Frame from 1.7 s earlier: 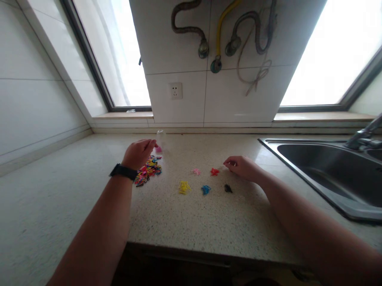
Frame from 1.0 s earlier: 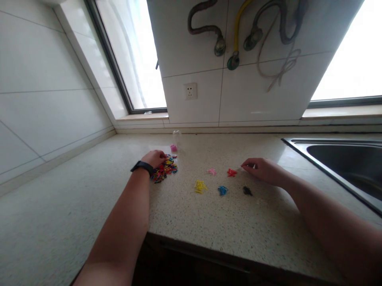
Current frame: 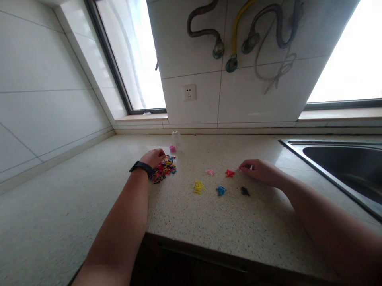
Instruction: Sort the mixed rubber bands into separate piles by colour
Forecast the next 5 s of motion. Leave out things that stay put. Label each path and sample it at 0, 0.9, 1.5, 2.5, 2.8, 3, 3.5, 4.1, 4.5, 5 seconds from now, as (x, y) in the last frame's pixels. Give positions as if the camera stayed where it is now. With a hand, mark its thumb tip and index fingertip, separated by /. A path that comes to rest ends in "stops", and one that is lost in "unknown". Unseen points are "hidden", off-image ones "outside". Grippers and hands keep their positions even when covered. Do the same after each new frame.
pink rubber band: hidden hidden hidden (213, 171) (212, 172) (217, 195) hidden hidden hidden hidden
left hand: (166, 156)/(165, 157) (167, 148)/(167, 150) (174, 147)/(173, 150) (214, 166)/(211, 167) (215, 167)/(211, 168) (214, 167)/(211, 168) (213, 167)/(211, 169) (212, 165)/(209, 167) (209, 163)/(208, 164) (209, 162)/(207, 163)
right hand: (243, 169)/(240, 170) (243, 169)/(240, 170) (242, 169)/(239, 170) (217, 173)/(215, 173) (217, 177)/(215, 177) (219, 189)/(216, 187) (219, 195)/(217, 197) (218, 182)/(218, 183) (219, 174)/(221, 177) (222, 173)/(222, 175)

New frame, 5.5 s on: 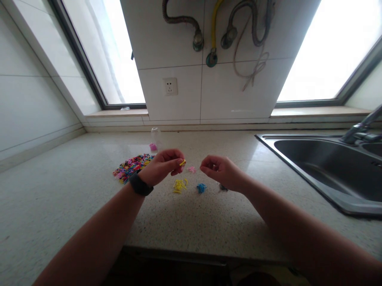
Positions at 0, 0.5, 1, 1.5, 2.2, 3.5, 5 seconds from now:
yellow rubber band: (183, 163) (183, 170) (180, 182) (182, 182) hidden hidden hidden
left hand: (184, 160)/(182, 163) (183, 168)/(180, 169) (179, 183)/(178, 182) (181, 181)/(180, 181) (182, 175)/(180, 176) (178, 179)/(188, 183) (176, 170)/(182, 174)
right hand: (201, 170)/(202, 171) (201, 170)/(203, 171) (203, 168)/(204, 169) (208, 163)/(207, 160) (211, 167)/(207, 164) (208, 166)/(205, 164) (208, 168)/(208, 165)

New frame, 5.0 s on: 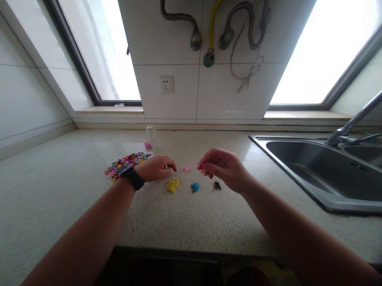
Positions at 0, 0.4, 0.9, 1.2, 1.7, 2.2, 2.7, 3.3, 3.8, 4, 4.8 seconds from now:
pink rubber band: (198, 164) (198, 167) (202, 161) (198, 163) (187, 167) (185, 168) hidden hidden hidden hidden hidden
left hand: (171, 169)/(176, 173) (171, 169)/(177, 172) (170, 170)/(176, 172) (171, 170)/(176, 172) (170, 170)/(177, 173) (170, 170)/(177, 173) (170, 169)/(176, 172) (149, 149)/(154, 149) (142, 155)/(142, 155) (142, 157)/(141, 158) (143, 151)/(144, 153)
right hand: (202, 167)/(203, 164) (201, 163)/(201, 163) (203, 161)/(204, 161) (201, 163)/(200, 163) (197, 176)/(187, 166) (193, 177)/(186, 169) (200, 168)/(191, 164) (218, 156)/(212, 154) (215, 157)/(212, 154) stops

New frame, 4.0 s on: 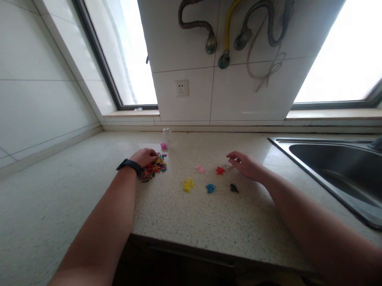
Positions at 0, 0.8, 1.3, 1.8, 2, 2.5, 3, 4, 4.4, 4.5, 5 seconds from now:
blue rubber band: hidden hidden hidden hidden hidden (204, 162) (206, 161) (215, 176) (213, 187) (213, 187) hidden
yellow rubber band: hidden hidden (182, 152) (204, 163) (205, 164) (213, 161) (215, 157) (215, 162) stops
left hand: (159, 158)/(158, 158) (160, 151)/(160, 154) (181, 152)/(181, 155) (202, 160)/(202, 165) (203, 162)/(203, 166) (204, 162)/(203, 166) (202, 162)/(202, 161) (210, 179)/(210, 176) (211, 188)/(211, 188) (210, 190)/(210, 189) (206, 179)/(204, 179)
right hand: (230, 160)/(227, 157) (229, 162)/(226, 159) (227, 162)/(223, 159) (208, 170)/(207, 169) (205, 171)/(206, 170) (211, 165)/(212, 165) (214, 162)/(214, 163) (213, 164)/(215, 164) (213, 164)/(216, 164) (214, 164)/(215, 164) (216, 162)/(211, 166)

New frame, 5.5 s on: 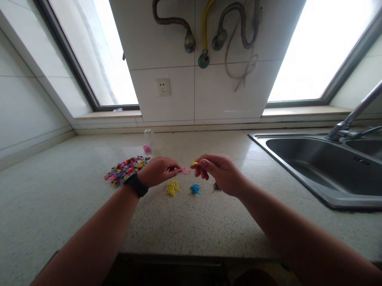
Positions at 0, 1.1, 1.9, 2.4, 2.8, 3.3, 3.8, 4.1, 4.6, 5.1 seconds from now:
yellow rubber band: (194, 164) (171, 185) hidden hidden hidden hidden hidden hidden hidden hidden
left hand: (183, 172)/(180, 173) (175, 164)/(174, 166) (174, 163)/(173, 165) (173, 163)/(172, 165) (167, 158)/(166, 160) (143, 149)/(143, 150) (141, 157)/(142, 155) (141, 158)/(142, 157) (142, 158)/(141, 158) (147, 154)/(147, 155)
right hand: (199, 161)/(192, 170) (178, 186)/(172, 185) (190, 187)/(180, 191) (190, 189)/(186, 195) (204, 170)/(198, 175) (219, 157)/(214, 159) (217, 159)/(213, 162) (216, 161)/(212, 163) stops

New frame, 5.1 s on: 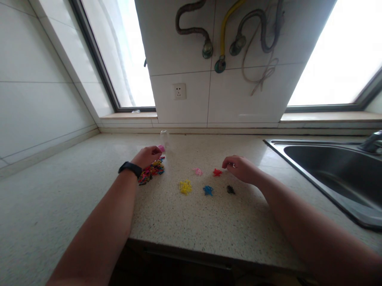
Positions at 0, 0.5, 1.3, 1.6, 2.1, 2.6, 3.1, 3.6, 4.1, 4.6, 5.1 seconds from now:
red rubber band: hidden (169, 158) (198, 165) (200, 166) (199, 165) (201, 166) (202, 166) (217, 159) (218, 162) (215, 161) (214, 162)
left hand: (162, 154)/(162, 155) (172, 154)/(172, 153) (198, 161)/(196, 159) (201, 161)/(198, 160) (202, 162)/(200, 161) (200, 159)/(198, 157) (200, 158)/(197, 156) (199, 159)/(196, 157) (199, 161)/(195, 159) stops
right hand: (229, 166)/(224, 169) (228, 167)/(223, 170) (208, 173)/(203, 172) (203, 171)/(203, 169) (200, 170)/(200, 171) (201, 168)/(201, 167) (205, 167)/(206, 167) (218, 161)/(219, 161) (218, 163)/(221, 162) (218, 163)/(216, 158) (216, 164)/(212, 157)

